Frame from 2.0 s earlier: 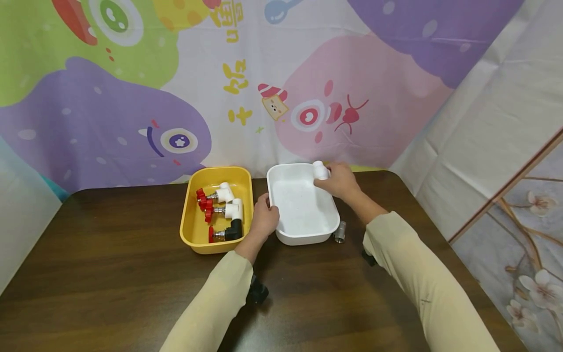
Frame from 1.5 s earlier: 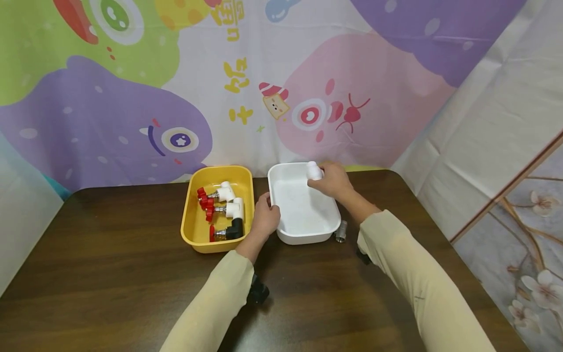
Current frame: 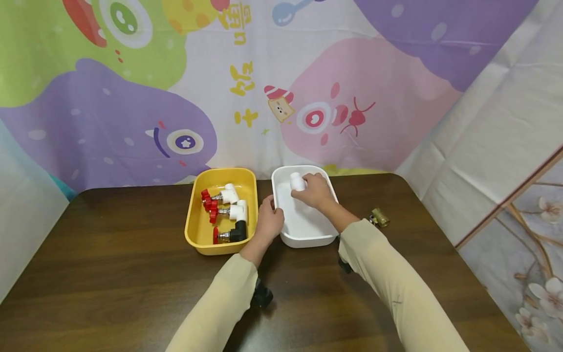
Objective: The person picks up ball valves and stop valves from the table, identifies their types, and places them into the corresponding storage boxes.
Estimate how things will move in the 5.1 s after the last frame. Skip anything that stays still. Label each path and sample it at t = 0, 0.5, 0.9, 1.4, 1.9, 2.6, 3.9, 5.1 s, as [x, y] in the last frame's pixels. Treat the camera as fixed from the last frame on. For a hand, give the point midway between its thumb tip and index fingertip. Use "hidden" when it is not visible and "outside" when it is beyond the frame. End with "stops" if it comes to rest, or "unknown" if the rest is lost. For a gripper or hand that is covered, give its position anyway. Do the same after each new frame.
white plastic ball valve with orange lever: [297, 182] [294, 184] [290, 187] [287, 190] [286, 193] [284, 195] [284, 196] [289, 200]
right hand: [295, 187] [291, 189] [288, 191] [285, 194] [283, 197] [282, 197] [281, 196] [297, 185]

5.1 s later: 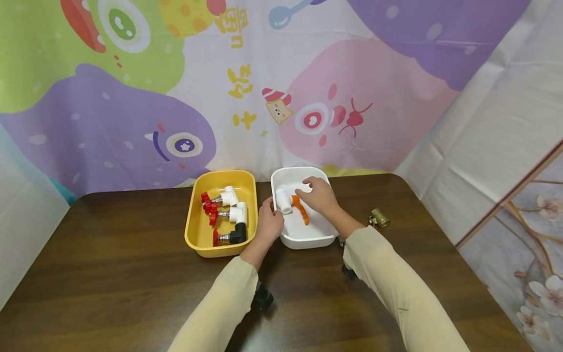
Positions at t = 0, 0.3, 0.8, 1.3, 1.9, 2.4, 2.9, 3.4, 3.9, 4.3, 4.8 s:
brass ball valve with red lever: [378, 218] [378, 218] [378, 218] [378, 218] [378, 218] [378, 218] [378, 218] [377, 214] [377, 214] [376, 213] [370, 202]
right hand: [297, 186] [304, 182] [321, 180] [333, 183] [346, 192] [357, 199] [361, 208] [362, 211] [363, 212] [363, 211] [359, 200]

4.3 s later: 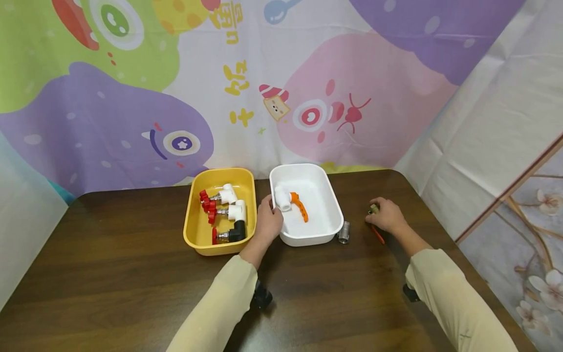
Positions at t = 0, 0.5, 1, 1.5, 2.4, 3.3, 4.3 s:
brass ball valve with red lever: [375, 210] [369, 199] [360, 189] [350, 182] [331, 175] [315, 181] [306, 188]
right hand: [362, 208] [358, 197] [350, 187] [341, 181] [323, 177] [308, 181] [299, 188]

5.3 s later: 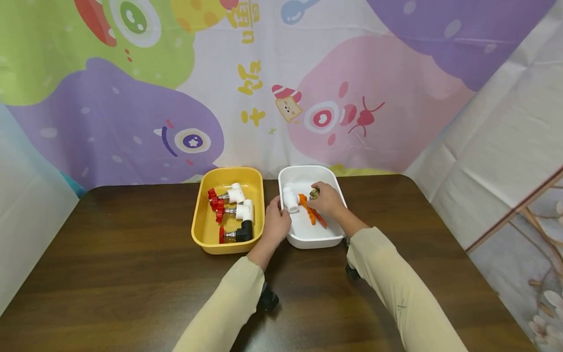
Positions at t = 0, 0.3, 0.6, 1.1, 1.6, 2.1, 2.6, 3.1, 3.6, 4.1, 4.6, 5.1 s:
right hand: [306, 193] [306, 193] [307, 193] [307, 193] [307, 193] [306, 193] [307, 193] [308, 188] [313, 184] [329, 183] [342, 187] [346, 198]

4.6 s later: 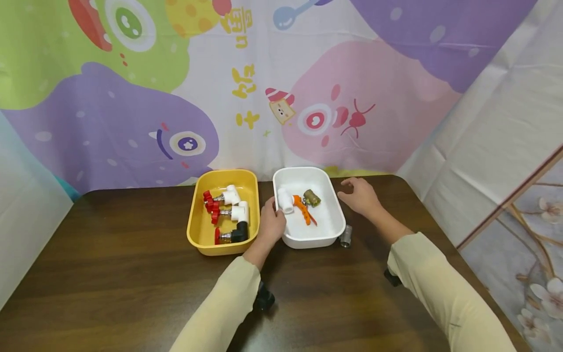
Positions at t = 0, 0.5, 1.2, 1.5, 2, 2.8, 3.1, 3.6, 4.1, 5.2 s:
steel ball valve with blue lever: [346, 236] [346, 236] [346, 236] [346, 236] [347, 236] [350, 233] [348, 226] [350, 220] [353, 204] [327, 183]
right hand: [335, 188] [340, 198] [341, 210] [339, 216] [337, 222] [337, 224] [337, 223] [340, 220] [343, 205] [317, 187]

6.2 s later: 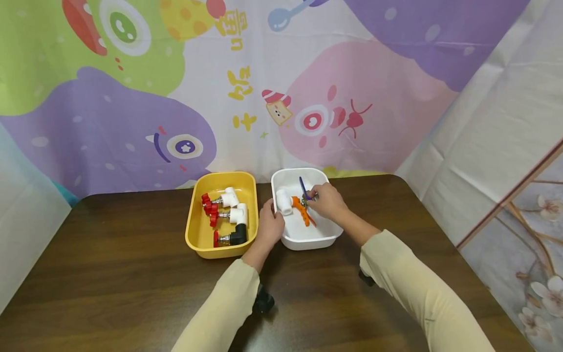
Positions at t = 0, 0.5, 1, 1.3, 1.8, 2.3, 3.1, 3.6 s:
steel ball valve with blue lever: [313, 197] [313, 200] [312, 202] [313, 204] [313, 206] [312, 207] [313, 208] hidden
right hand: [305, 200] [306, 203] [305, 206] [305, 208] stops

